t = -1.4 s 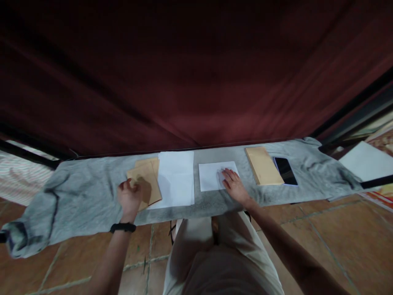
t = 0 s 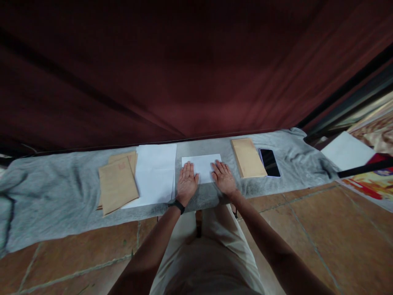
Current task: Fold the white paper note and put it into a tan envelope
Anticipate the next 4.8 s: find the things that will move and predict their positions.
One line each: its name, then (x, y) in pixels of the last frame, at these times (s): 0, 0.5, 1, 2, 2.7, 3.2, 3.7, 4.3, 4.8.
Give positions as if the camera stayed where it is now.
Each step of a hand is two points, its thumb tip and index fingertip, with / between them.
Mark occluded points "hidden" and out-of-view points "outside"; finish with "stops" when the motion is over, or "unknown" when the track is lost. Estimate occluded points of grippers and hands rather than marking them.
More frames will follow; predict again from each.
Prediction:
left hand: (197, 175)/(192, 165) (197, 185)/(198, 172) (202, 197)/(197, 183) (197, 168)/(191, 160) (201, 181)/(204, 169) (207, 195)/(207, 182) (202, 197)/(202, 184) (197, 195)/(197, 181) (203, 189)/(202, 184)
right hand: (213, 174)/(212, 165) (216, 177)/(215, 167) (213, 189)/(211, 178) (206, 168)/(205, 160) (216, 168)/(216, 159) (219, 169)/(218, 160) (223, 171)/(223, 164) (220, 177)/(223, 177) (207, 194)/(209, 193)

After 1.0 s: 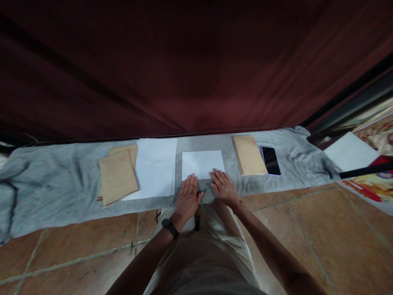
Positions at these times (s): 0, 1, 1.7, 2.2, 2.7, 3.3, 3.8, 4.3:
left hand: (201, 192)/(197, 178) (197, 164)/(192, 155) (201, 176)/(204, 165) (206, 190)/(206, 178) (201, 192)/(201, 179) (196, 189)/(196, 176) (202, 184)/(201, 179) unknown
right hand: (212, 185)/(210, 174) (207, 163)/(205, 156) (216, 164)/(216, 155) (219, 165)/(219, 156) (223, 167)/(224, 161) (220, 173)/(223, 173) (206, 189)/(208, 188) (203, 196)/(201, 196)

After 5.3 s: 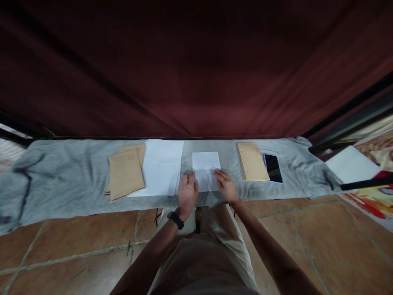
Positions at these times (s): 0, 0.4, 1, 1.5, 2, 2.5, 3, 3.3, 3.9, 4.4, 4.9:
left hand: (196, 182)/(196, 173) (214, 199)/(213, 188) (211, 205)/(214, 190) (211, 204)/(212, 191) (194, 191)/(197, 181) (196, 184)/(197, 177) (193, 192)/(196, 186) (195, 189)/(198, 186) (196, 180)/(196, 181) (196, 174)/(195, 170) (195, 174)/(196, 171)
right hand: (218, 180)/(211, 174) (198, 180)/(193, 175) (200, 163)/(196, 157) (210, 177)/(205, 169) (226, 185)/(220, 177) (227, 189)/(219, 179) (224, 190)/(218, 187) (222, 186)/(219, 186) (221, 175)/(219, 178) (219, 172)/(220, 173) (219, 169)/(220, 171)

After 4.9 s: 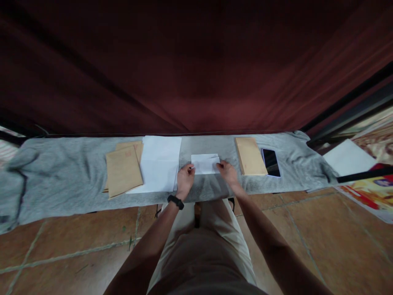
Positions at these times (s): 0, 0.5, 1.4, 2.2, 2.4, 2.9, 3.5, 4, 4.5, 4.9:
left hand: (193, 170)/(194, 167) (194, 167)/(193, 166) (193, 169)/(193, 165) (193, 169)/(193, 165) (196, 171)/(197, 165) (211, 185)/(211, 173) (208, 187)/(207, 173) (203, 189)/(197, 174) (200, 170)/(199, 160) (201, 167)/(197, 157)
right hand: (218, 165)/(218, 167) (220, 166)/(218, 168) (219, 164)/(220, 165) (219, 164)/(221, 164) (219, 164)/(221, 162) (216, 165)/(217, 161) (207, 171)/(207, 162) (216, 170)/(216, 161) (205, 166)/(204, 158) (206, 166)/(208, 158)

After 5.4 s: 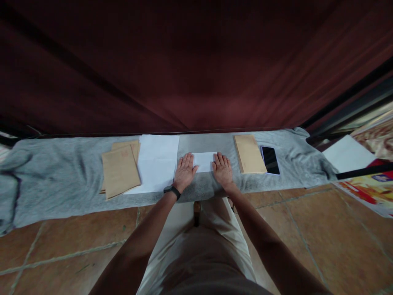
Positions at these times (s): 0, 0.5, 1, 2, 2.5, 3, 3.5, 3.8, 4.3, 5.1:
left hand: (197, 167)/(193, 156) (204, 181)/(200, 168) (200, 185)/(195, 171) (195, 168)/(195, 163) (200, 170)/(195, 161) (199, 168)/(196, 165) (194, 169)/(192, 159) (191, 168)/(188, 156) (202, 177)/(204, 166) (211, 188)/(211, 176)
right hand: (214, 164)/(215, 155) (214, 164)/(215, 155) (209, 169)/(210, 159) (214, 178)/(215, 167) (213, 176)/(210, 165) (212, 167)/(209, 169) (221, 173)/(221, 172) (219, 179)/(215, 172) (211, 181)/(206, 173) (214, 166)/(211, 158)

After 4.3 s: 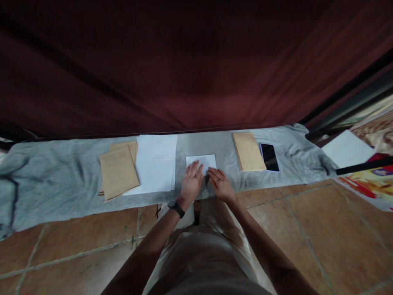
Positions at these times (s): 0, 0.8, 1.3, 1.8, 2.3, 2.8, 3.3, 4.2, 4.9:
left hand: (202, 176)/(203, 165) (211, 187)/(211, 175) (210, 188)/(210, 175) (204, 190)/(199, 175) (200, 180)/(196, 167) (206, 169)/(203, 159) (199, 171)/(193, 160) stops
right hand: (210, 180)/(206, 172) (213, 165)/(210, 156) (211, 173)/(207, 164) (211, 173)/(208, 164) (211, 173)/(209, 164) (211, 173)/(209, 164) (210, 171)/(209, 163) (209, 169)/(210, 158) (215, 168)/(214, 159)

